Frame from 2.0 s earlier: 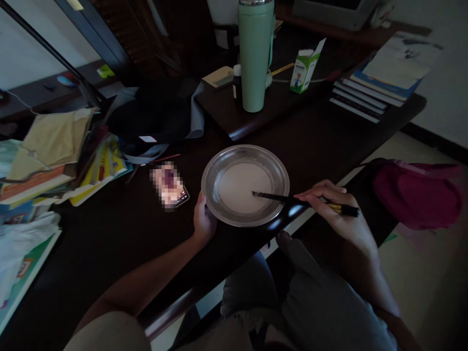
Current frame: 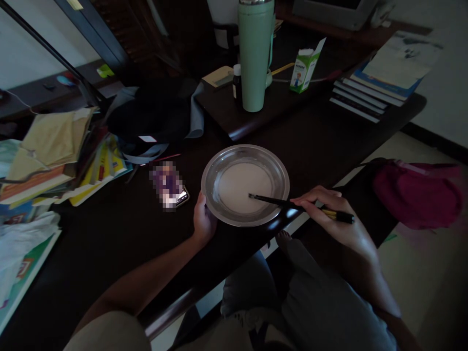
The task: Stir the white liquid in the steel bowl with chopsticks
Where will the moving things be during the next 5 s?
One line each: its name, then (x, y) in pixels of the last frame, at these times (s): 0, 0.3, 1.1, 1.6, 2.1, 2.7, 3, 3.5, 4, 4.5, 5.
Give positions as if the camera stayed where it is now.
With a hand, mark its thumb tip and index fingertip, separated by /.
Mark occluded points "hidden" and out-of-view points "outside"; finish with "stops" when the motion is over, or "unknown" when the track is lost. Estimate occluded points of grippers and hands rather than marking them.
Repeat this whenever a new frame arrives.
pair of black chopsticks with gold bands: (301, 207) (280, 200) (301, 208) (283, 191) (306, 208) (287, 192) (304, 203) (278, 199) (304, 199) (276, 199) (301, 198)
right hand: (299, 201)/(293, 206) (280, 195)/(274, 201) (299, 202)/(293, 209) (283, 186)/(279, 193) (304, 200)/(297, 206) (288, 187)/(284, 194) (303, 195)/(296, 202) (278, 194)/(272, 200) (303, 192)/(298, 199) (275, 194)/(271, 199) (301, 191)/(295, 198)

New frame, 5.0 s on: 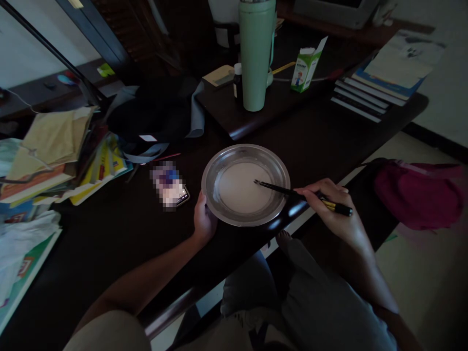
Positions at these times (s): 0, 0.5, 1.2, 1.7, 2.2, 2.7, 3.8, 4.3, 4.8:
pair of black chopsticks with gold bands: (303, 196) (281, 200) (305, 203) (282, 190) (301, 203) (281, 190) (284, 189) (293, 203) (283, 189)
right hand: (302, 190)/(296, 196) (280, 194)/(275, 200) (302, 195)/(297, 201) (283, 186)/(278, 192) (300, 195)/(293, 202) (282, 185)/(278, 192) (285, 184)/(280, 191) (293, 197)/(288, 204) (284, 184)/(280, 191)

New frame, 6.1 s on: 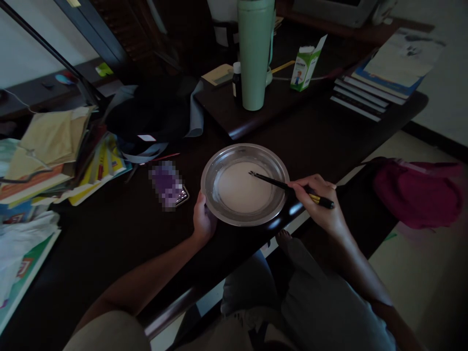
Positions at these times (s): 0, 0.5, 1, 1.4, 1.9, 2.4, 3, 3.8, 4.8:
pair of black chopsticks with gold bands: (291, 189) (290, 203) (286, 189) (300, 204) (277, 190) (302, 206) (276, 189) (285, 202) (286, 204)
right hand: (292, 184)/(288, 190) (289, 197)/(285, 204) (287, 184)/(282, 190) (298, 196)/(293, 203) (278, 187)/(274, 193) (299, 197)/(293, 204) (278, 186)/(274, 193) (283, 196)/(280, 204) (286, 199)/(282, 206)

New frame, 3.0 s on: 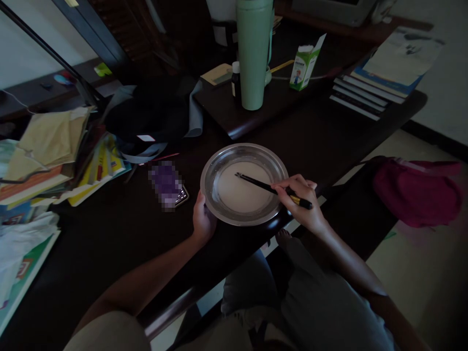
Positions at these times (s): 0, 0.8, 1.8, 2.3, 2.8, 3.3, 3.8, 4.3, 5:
pair of black chopsticks with gold bands: (273, 189) (282, 202) (283, 203) (281, 189) (292, 205) (278, 190) (294, 205) (272, 193) (289, 205)
right hand: (275, 186)/(271, 193) (280, 196)/(277, 204) (283, 198)/(279, 205) (282, 186)/(277, 191) (290, 200)/(286, 207) (279, 186)/(275, 192) (293, 199)/(287, 207) (273, 189)/(268, 195) (287, 199)/(283, 207)

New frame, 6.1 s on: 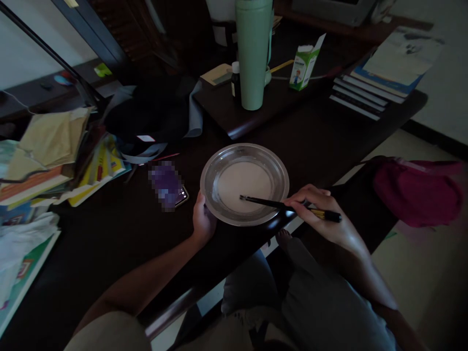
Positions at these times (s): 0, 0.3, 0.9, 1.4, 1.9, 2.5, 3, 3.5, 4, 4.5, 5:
pair of black chopsticks with gold bands: (290, 207) (271, 196) (301, 204) (275, 194) (304, 202) (279, 194) (291, 207) (280, 191) (296, 205) (286, 191) (289, 204)
right hand: (289, 201)/(284, 209) (272, 192)/(267, 197) (299, 197)/(293, 203) (276, 190)/(271, 195) (301, 195)/(296, 202) (280, 191)/(275, 195) (290, 201)/(285, 209) (281, 188)/(276, 193) (295, 198)/(289, 205) (287, 187)/(281, 192) (287, 199)/(283, 206)

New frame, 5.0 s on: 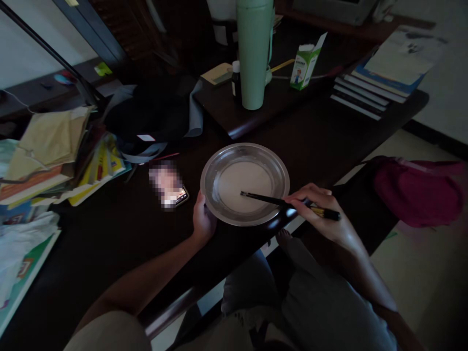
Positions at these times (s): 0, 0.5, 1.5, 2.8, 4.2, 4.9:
pair of black chopsticks with gold bands: (290, 204) (290, 193) (290, 190) (302, 201) (296, 206) (293, 192)
right hand: (288, 199)/(284, 205) (289, 189)/(285, 194) (289, 187)/(285, 192) (300, 195)/(294, 200) (293, 201)/(288, 208) (292, 188)/(288, 194)

